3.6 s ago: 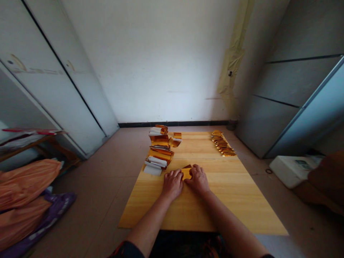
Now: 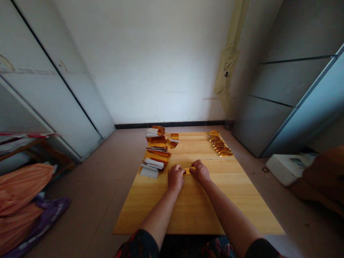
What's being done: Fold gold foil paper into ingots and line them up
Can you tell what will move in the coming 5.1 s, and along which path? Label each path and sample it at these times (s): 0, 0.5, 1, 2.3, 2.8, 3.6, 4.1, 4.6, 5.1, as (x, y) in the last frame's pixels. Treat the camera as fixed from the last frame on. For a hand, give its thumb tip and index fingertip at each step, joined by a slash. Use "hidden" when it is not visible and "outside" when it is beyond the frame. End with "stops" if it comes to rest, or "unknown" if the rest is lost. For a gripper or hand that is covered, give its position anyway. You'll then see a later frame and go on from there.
right hand: (192, 169)/(192, 167) (193, 169)/(192, 170) (189, 172)/(192, 170) (196, 169)/(194, 168) (196, 173)/(193, 172) (195, 174)/(195, 177) (194, 173)/(196, 175) stops

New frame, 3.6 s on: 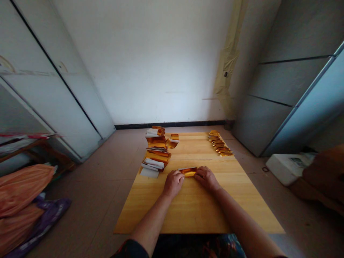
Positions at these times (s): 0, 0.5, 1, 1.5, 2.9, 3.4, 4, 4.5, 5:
right hand: (196, 174)/(195, 177) (195, 173)/(197, 175) (196, 172)/(196, 174) (196, 173)/(196, 173) (189, 176)/(193, 173) (198, 171)/(196, 173) (196, 174)/(193, 171) (196, 178)/(194, 179) (197, 177)/(195, 167)

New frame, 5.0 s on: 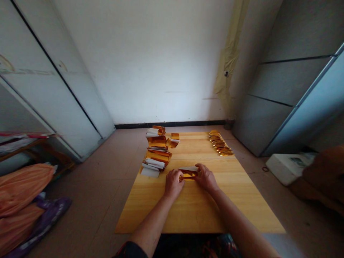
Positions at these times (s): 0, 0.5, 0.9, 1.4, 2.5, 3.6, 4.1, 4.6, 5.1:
gold foil paper sheet: (188, 173) (188, 172) (188, 174) (188, 176) (189, 173) (192, 176) (191, 178) stops
left hand: (181, 180)/(183, 177) (179, 177)/(183, 169) (177, 178)/(183, 177) (177, 178)/(182, 179) (188, 184)/(189, 179) (187, 180)/(192, 180) (187, 182)/(189, 186) (192, 187)/(193, 177) (185, 185)/(186, 188)
right hand: (198, 176)/(196, 166) (196, 177)/(195, 175) (198, 180)/(195, 178) (197, 184)/(195, 183) (193, 181)/(190, 181) (197, 172)/(194, 169) (195, 179)/(192, 177) stops

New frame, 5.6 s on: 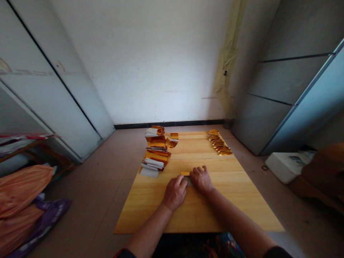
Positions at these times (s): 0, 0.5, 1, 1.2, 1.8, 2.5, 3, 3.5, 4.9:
left hand: (183, 186)/(187, 183) (189, 187)/(191, 175) (188, 179)/(189, 181) (187, 179)/(190, 179) (189, 188)/(191, 183) (191, 182)/(190, 185) (191, 185)/(191, 186) (190, 188)/(192, 184) (191, 185)/(192, 184)
right hand: (192, 174)/(192, 177) (191, 176)/(191, 177) (196, 177)/(196, 179) (197, 177)/(196, 179) (200, 186)/(197, 181) (199, 185)/(196, 181) (199, 180)/(198, 182) (197, 179)/(198, 180) (199, 177)/(197, 179)

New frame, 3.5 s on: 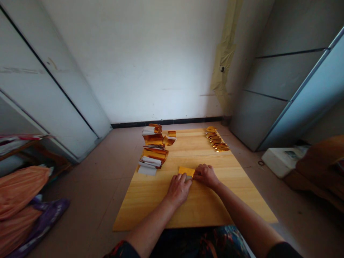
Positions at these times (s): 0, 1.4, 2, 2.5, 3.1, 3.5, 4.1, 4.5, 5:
left hand: (188, 184)/(190, 181) (189, 181)/(190, 180) (188, 177)/(187, 177) (189, 182)/(188, 179) (187, 181)/(187, 180) (187, 181)/(187, 179) (187, 178)/(186, 179) (181, 182)/(186, 183) (182, 184)/(186, 182)
right hand: (194, 176)/(196, 176) (196, 174)/(194, 176) (194, 177)/(195, 180) (193, 180)/(192, 183) (190, 181)/(189, 180) (189, 180)/(189, 179) (190, 179)/(188, 179) (189, 176)/(190, 179) (190, 174)/(191, 177)

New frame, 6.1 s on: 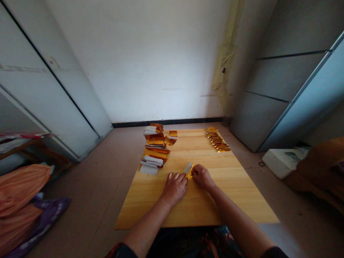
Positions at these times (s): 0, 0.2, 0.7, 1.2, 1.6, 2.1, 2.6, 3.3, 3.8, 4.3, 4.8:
left hand: (185, 184)/(189, 181) (187, 183)/(188, 181) (186, 176)/(187, 177) (186, 177)/(186, 179) (189, 181)/(188, 177) (187, 178)/(188, 176) (190, 184)/(190, 179) (190, 187)/(191, 181) (191, 188)/(194, 177) (191, 188)/(194, 178) (190, 187)/(193, 180)
right hand: (195, 175)/(192, 175) (194, 175)/(192, 175) (193, 177)/(190, 179) (194, 182)/(193, 183) (194, 182)/(196, 185) (194, 180)/(196, 180) (199, 177)/(196, 179) (198, 174)/(197, 175) (198, 174)/(198, 175) (198, 174)/(198, 174) (201, 173)/(197, 172)

